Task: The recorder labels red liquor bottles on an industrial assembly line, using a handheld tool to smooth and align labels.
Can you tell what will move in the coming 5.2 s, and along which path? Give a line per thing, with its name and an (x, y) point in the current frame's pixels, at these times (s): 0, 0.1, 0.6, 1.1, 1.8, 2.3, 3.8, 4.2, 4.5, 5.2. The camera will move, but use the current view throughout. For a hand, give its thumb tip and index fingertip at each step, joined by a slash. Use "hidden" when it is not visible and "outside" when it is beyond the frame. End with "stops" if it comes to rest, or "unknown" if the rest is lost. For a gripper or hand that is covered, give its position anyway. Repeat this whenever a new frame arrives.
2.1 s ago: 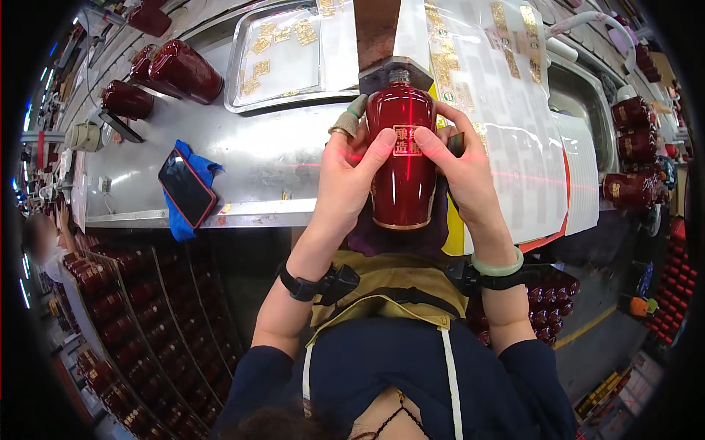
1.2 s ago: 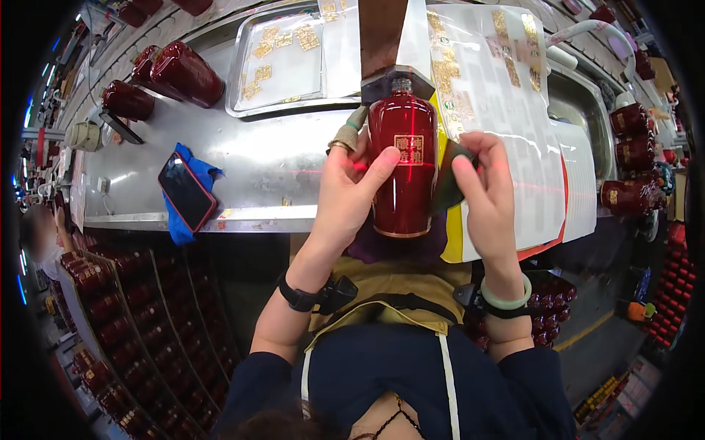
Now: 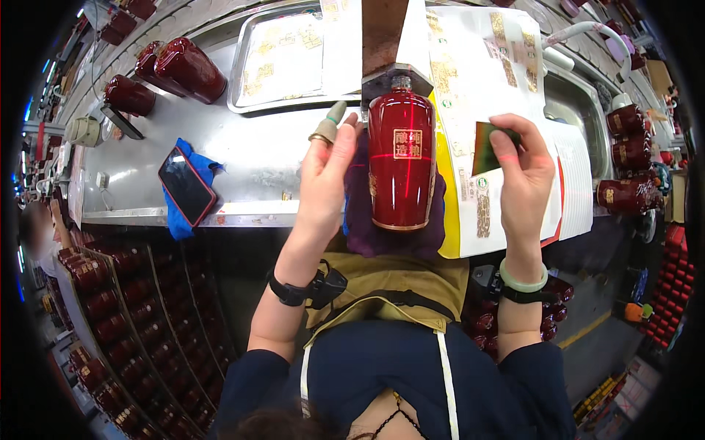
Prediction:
red liquor bottle: (401, 158) (402, 158) (401, 156) (399, 158) (399, 158) (394, 160) (303, 214) (203, 224) (459, 215) (624, 119)
dark green scraper card: (491, 147) (483, 139) (418, 86) (408, 205) (392, 203) (370, 102) hidden (451, 252) (536, 218) hidden
left hand: (345, 126)/(343, 106) (370, 136)/(356, 106) (404, 153)/(363, 109) (293, 134)/(322, 111) (286, 147)/(327, 125) (302, 140)/(344, 125) (189, 284)/(256, 291) (217, 259)/(187, 175) (453, 278)/(450, 154) (431, 132)/(408, 65)
right hand: (495, 132)/(492, 119) (484, 121)/(479, 107) (422, 112)/(407, 89) (432, 182)/(414, 178) (416, 185)/(397, 184) (401, 111)/(384, 96) outside (368, 324)/(417, 204) (495, 239)/(512, 175) (650, 117)/(650, 119)

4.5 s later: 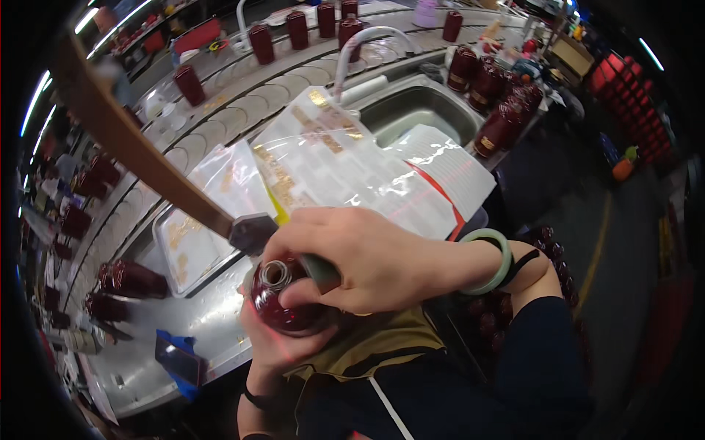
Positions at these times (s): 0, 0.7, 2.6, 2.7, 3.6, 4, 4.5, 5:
red liquor bottle: (289, 299) (444, 75) (455, 50) (448, 52) (426, 56) stops
dark green scraper card: (319, 271) hidden hidden hidden (468, 160) (315, 325) (320, 309) (324, 296)
red liquor bottle: (137, 280) (137, 280) (137, 280) (137, 280) (135, 295) (237, 321) (282, 279) (278, 266)
left hand: (334, 334)/(279, 263) (270, 254)/(236, 221) (206, 283)/(181, 271) (198, 277)/(170, 268) (136, 279)/(119, 296) (205, 316)/(210, 288) (293, 268)/(264, 261) (305, 276)/(248, 268)
right hand: (291, 305)/(275, 265) (459, 47)/(463, 48) (435, 35)/(446, 30) (446, 34)/(457, 28) (445, 148)/(446, 91) (306, 346)/(268, 297) (313, 332)/(292, 250) (312, 303)/(297, 245)

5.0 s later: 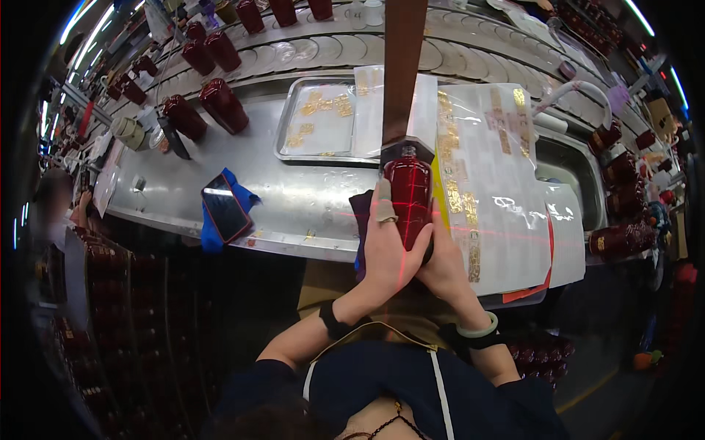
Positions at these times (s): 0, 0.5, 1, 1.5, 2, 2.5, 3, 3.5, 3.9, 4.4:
dark green scraper card: (433, 255) (438, 248) (521, 243) hidden hidden hidden hidden hidden hidden hidden
red liquor bottle: (408, 200) (403, 205) (449, 257) (574, 154) (565, 165) (563, 170) stops
red liquor bottle: (221, 51) (221, 51) (221, 51) (221, 51) (316, 19) (301, 24) (257, 82) stops
red liquor bottle: (198, 57) (198, 57) (198, 57) (198, 57) (198, 57) (198, 57) (198, 57) (362, 12) (357, 14) (233, 109)
left hand: (426, 227)/(386, 182) (424, 232)/(386, 188) (432, 302)/(441, 207) (273, 105)/(270, 87) (342, 29)/(305, 23) (316, 20)/(289, 13) (270, 72)/(242, 63) (388, 22)/(353, 10) (384, 29)/(360, 12) (252, 105)/(228, 94)
right hand: (406, 252)/(437, 197) (416, 264)/(434, 204) (488, 232)/(491, 233) (597, 150)/(600, 151) (582, 156)/(585, 160) (579, 159)/(582, 161) (576, 156)/(580, 160) (578, 165)/(581, 170) (581, 165)/(584, 167) (576, 159)/(580, 162)

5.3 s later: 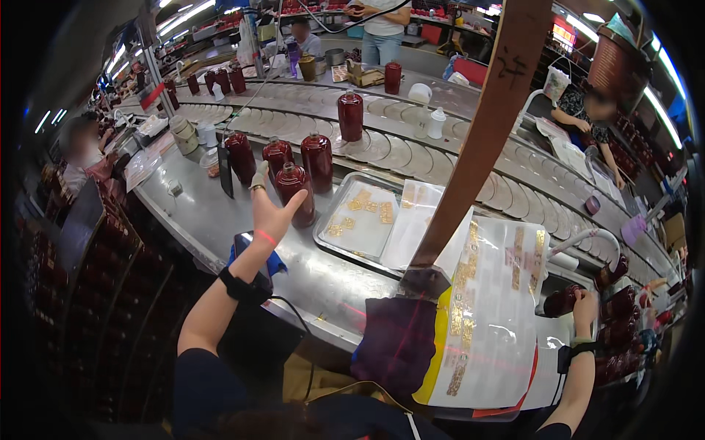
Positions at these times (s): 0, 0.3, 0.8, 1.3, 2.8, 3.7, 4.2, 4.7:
red liquor bottle: (563, 301) (563, 300) (581, 299) (456, 328) (416, 326) (413, 325) (412, 320) (417, 316)
gold character label: hidden hidden hidden hidden hidden (391, 256) (393, 256) (423, 308)
left hand: (302, 193)/(265, 164) (289, 230)/(263, 192) (363, 338)/(356, 303) (443, 363)/(450, 286) (425, 258)/(433, 235) (386, 265)/(390, 260) (384, 256)/(395, 229) (416, 337)/(429, 323)
right hand: (577, 291)/(580, 294) (579, 290)/(581, 293) (603, 287)/(606, 289) (492, 310)/(493, 307) (406, 334)/(443, 305) (390, 367)/(442, 315) (395, 365)/(439, 320) (442, 312)/(448, 295)

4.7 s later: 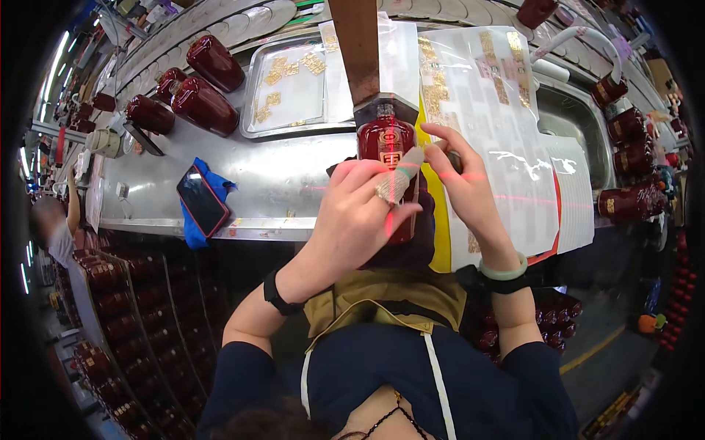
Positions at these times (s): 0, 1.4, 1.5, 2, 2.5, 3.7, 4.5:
dark green scraper card: (453, 162) (438, 149) (437, 149) (443, 151) (441, 172) (438, 158) (394, 126)
gold character label: (391, 156) (396, 168) stops
left hand: (399, 198)/(408, 174) (399, 186)/(368, 144) (398, 187)/(368, 145) (396, 183)/(367, 142) (385, 161)/(364, 133) (385, 163)/(365, 133) (402, 172)/(369, 135)
right hand: (421, 153)/(421, 130) (396, 139)/(406, 128) (396, 139)/(406, 127) (408, 137)/(412, 126) (402, 166)/(418, 134) (399, 145)/(414, 133) (418, 107)/(399, 88)

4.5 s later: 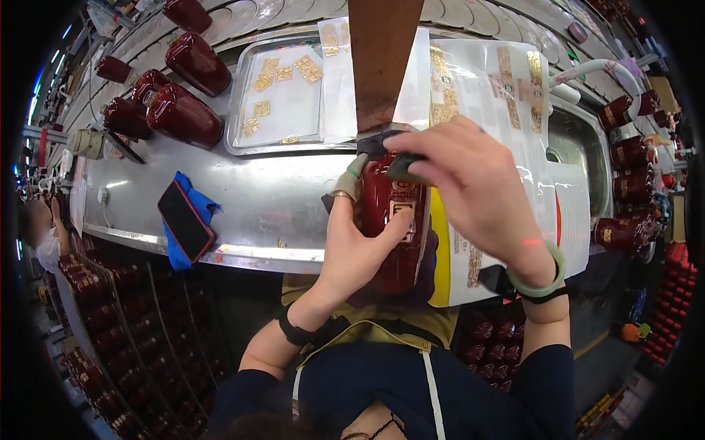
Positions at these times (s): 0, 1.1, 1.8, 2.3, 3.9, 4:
dark green scraper card: (408, 168) (444, 223) (456, 229) (465, 234) (441, 178) (416, 199)
left hand: (409, 213)/(371, 162) (391, 223)/(366, 172) (392, 241)/(362, 171) (381, 237)/(387, 207) (398, 226)/(369, 172) (398, 228)/(370, 175)
right hand: (436, 145)/(418, 122) (406, 230)/(424, 177) unknown

